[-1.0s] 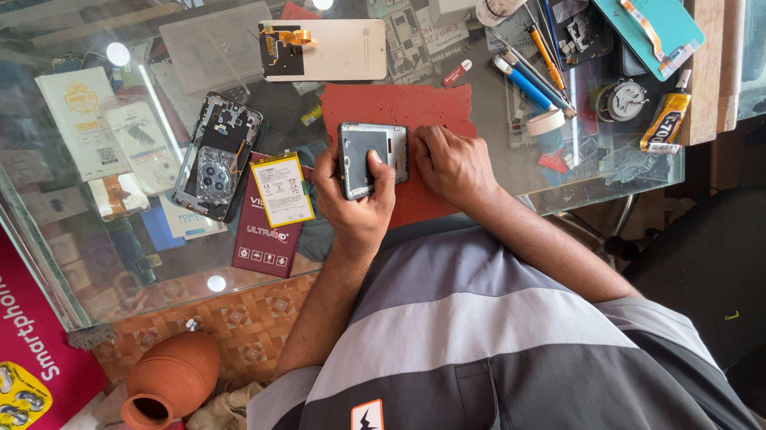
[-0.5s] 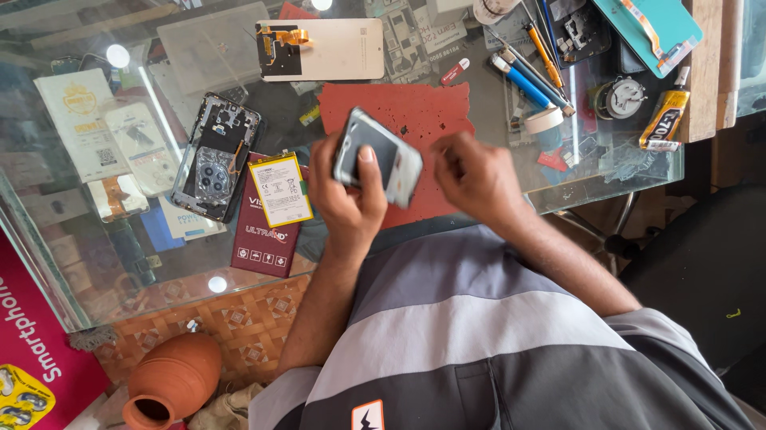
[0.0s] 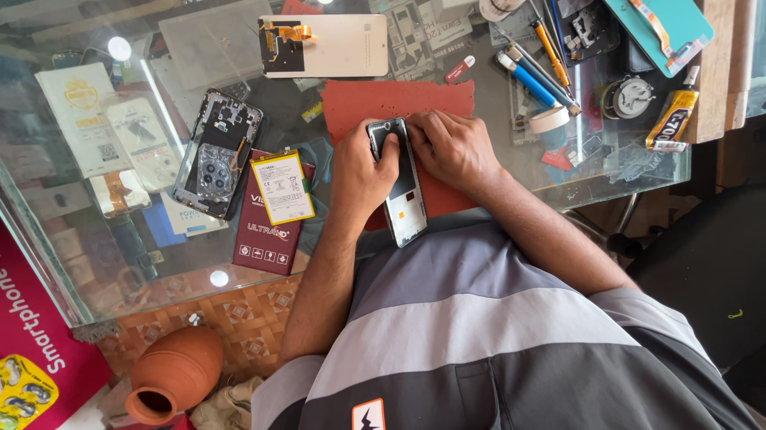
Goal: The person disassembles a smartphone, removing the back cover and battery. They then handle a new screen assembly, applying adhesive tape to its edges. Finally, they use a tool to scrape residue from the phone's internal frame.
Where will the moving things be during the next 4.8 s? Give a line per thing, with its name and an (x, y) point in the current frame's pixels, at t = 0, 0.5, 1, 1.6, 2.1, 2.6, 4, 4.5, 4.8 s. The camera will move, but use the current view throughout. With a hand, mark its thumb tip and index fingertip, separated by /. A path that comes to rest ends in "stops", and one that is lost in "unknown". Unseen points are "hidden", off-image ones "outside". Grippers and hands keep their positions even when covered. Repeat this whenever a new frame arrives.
silver and black phone frame: (399, 182) (399, 181) (399, 182) (400, 182) (400, 183) (399, 182) (398, 178) (374, 140) (376, 146)
left hand: (394, 136)/(386, 130) (393, 135)/(388, 131) (393, 136)/(388, 133) (393, 135)/(388, 132) (394, 136)/(388, 132) (393, 136)/(387, 132) (390, 131)/(386, 126) (356, 122)/(345, 106) (357, 140)/(342, 124)
right hand: (412, 130)/(416, 126) (412, 132)/(414, 125) (410, 132)/(411, 126) (411, 132)/(411, 125) (412, 131)/(412, 124) (411, 129)/(413, 124) (420, 165)/(429, 162) (430, 167)/(433, 161) (425, 183)/(428, 178)

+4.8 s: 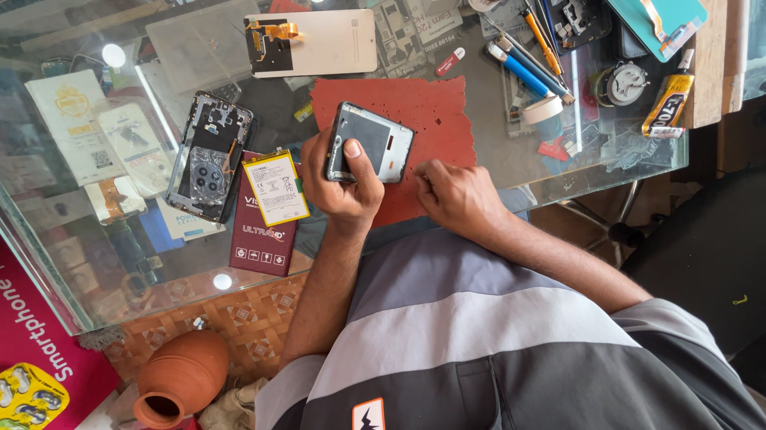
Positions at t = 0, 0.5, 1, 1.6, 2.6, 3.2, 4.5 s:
silver and black phone frame: (370, 145) (368, 158) (367, 158) (373, 160) (390, 143) stops
small metal scraper blade: hidden hidden hidden (419, 178) hidden hidden (467, 148)
left hand: (350, 139)/(335, 123) (350, 154)/(328, 141) (350, 155)/(329, 140) (358, 157)/(337, 141) (409, 180)/(373, 141) (407, 180)/(374, 142) (402, 179)/(376, 154)
right hand: (422, 180)/(424, 175) (421, 142)/(424, 138) (420, 143)/(422, 139) (417, 182)/(422, 176) (397, 89)/(401, 83) (398, 87)/(402, 83) (467, 154)/(461, 148)

